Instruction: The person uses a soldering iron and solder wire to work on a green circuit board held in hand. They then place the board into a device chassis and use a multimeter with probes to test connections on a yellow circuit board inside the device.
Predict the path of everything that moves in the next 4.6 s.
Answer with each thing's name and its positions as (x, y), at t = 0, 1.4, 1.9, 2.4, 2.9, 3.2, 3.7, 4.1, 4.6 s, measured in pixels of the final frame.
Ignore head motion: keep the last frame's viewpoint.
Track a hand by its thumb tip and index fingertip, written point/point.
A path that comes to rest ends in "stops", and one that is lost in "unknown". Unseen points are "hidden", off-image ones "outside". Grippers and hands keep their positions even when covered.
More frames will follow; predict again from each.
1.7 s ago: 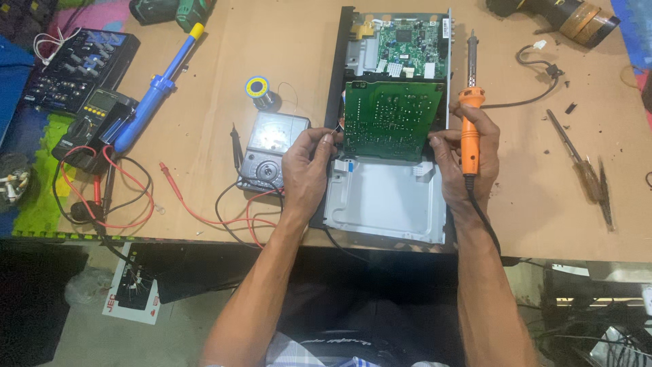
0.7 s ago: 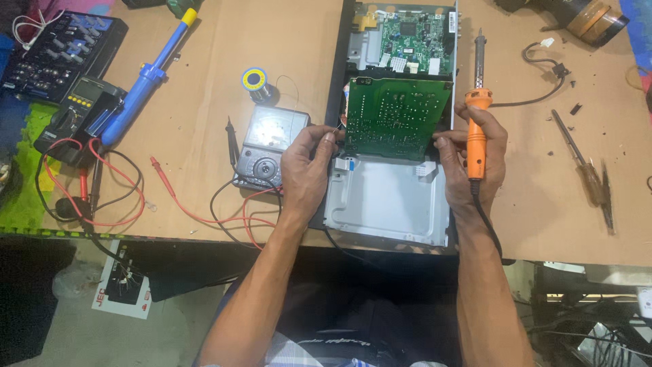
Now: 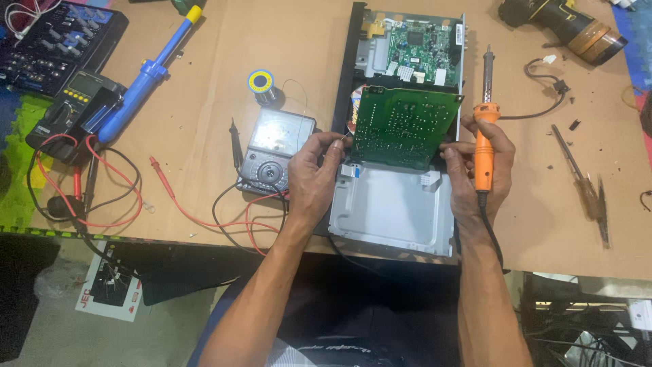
orange soldering iron: (485, 126) (493, 138) (492, 137) (489, 139) (489, 141) (487, 140) (486, 140) (486, 140) (462, 186)
solder wire: (347, 138) (355, 142) (362, 151) (366, 156) (356, 144) (347, 136) (352, 117) (350, 117) (348, 138)
left hand: (338, 143)/(347, 140) (343, 150)/(350, 145) (352, 153)/(358, 148) (354, 159)/(358, 157) (353, 160)/(349, 152) (342, 145)/(341, 142) (345, 130)/(343, 129) (343, 128)/(342, 128) (340, 147)/(338, 151)
right hand: (450, 149)/(482, 124) (458, 158)/(487, 135) (457, 159)/(487, 137) (457, 161)/(484, 139) (463, 159)/(488, 140) (461, 160)/(487, 141) (461, 160)/(485, 140) (463, 161)/(486, 141) (478, 209)/(482, 181)

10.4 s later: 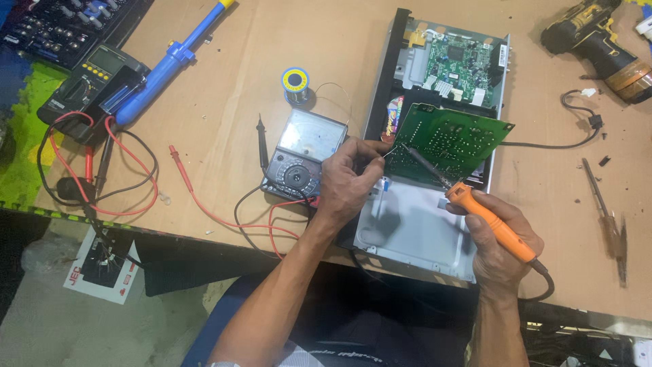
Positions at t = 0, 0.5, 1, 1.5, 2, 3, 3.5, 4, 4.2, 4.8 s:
orange soldering iron: (466, 199) (469, 203) (487, 200) (499, 196) (492, 192) (482, 193) (481, 193) (476, 192) stops
left hand: (379, 161)/(379, 163) (380, 159)/(379, 160) (381, 155)/(380, 156) (385, 148)/(384, 149) (386, 155)/(385, 157) stops
right hand: (472, 215)/(477, 195) (476, 222)/(480, 200) (494, 223)/(504, 197) (520, 204)/(517, 198) (493, 207)/(506, 191) (492, 202)/(499, 189) (491, 201)/(497, 189) (483, 202)/(490, 188) stops

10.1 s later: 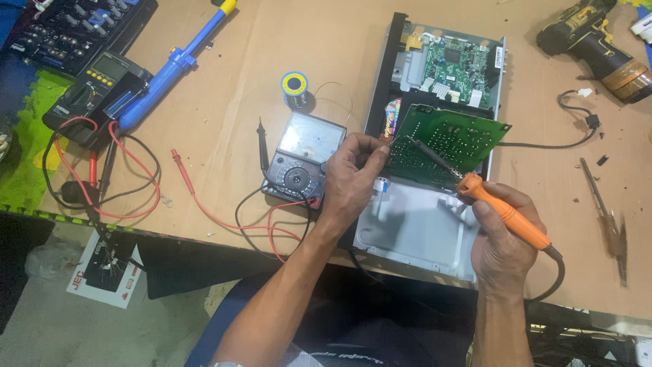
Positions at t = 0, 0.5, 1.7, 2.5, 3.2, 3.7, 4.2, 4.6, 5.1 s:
orange soldering iron: (477, 191) (469, 189) (468, 188) (486, 191) (490, 197) (471, 195) (467, 192) stops
right hand: (480, 204)/(489, 185) (472, 204)/(482, 184) (470, 203)/(479, 183) (496, 207)/(500, 188) (503, 208)/(503, 194) (473, 207)/(482, 190) (466, 206)/(476, 190) stops

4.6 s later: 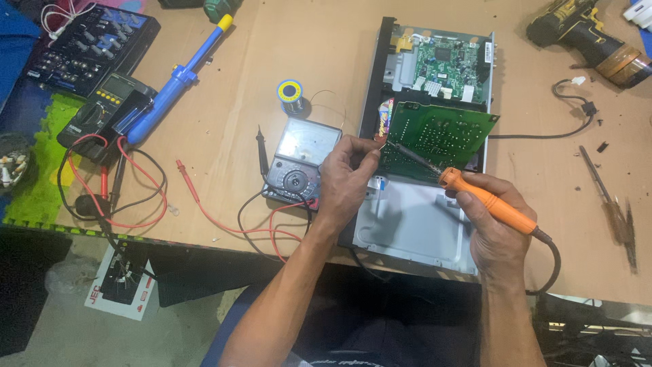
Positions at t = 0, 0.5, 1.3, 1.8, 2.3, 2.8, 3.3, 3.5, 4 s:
orange soldering iron: (457, 181) (458, 182) (565, 180) (566, 178) (564, 178) (567, 185) (570, 197) stops
solder wire: (383, 146) (383, 145) (383, 144) (379, 135) (387, 140) (385, 140) (387, 151) (392, 166) (429, 178)
left hand: (375, 151)/(376, 152) (374, 151)/(375, 152) (375, 149)/(375, 148) (373, 137)/(373, 139) (388, 147)/(386, 138) (387, 145)/(385, 148) (380, 161)/(379, 160) (385, 169)/(383, 176) (414, 187)/(421, 179)
right hand: (462, 195)/(469, 177) (460, 195)/(468, 177) (585, 201)/(577, 183) (587, 190)/(580, 178) (583, 191)/(578, 180) (588, 200)/(580, 187) (591, 213)/(582, 198) stops

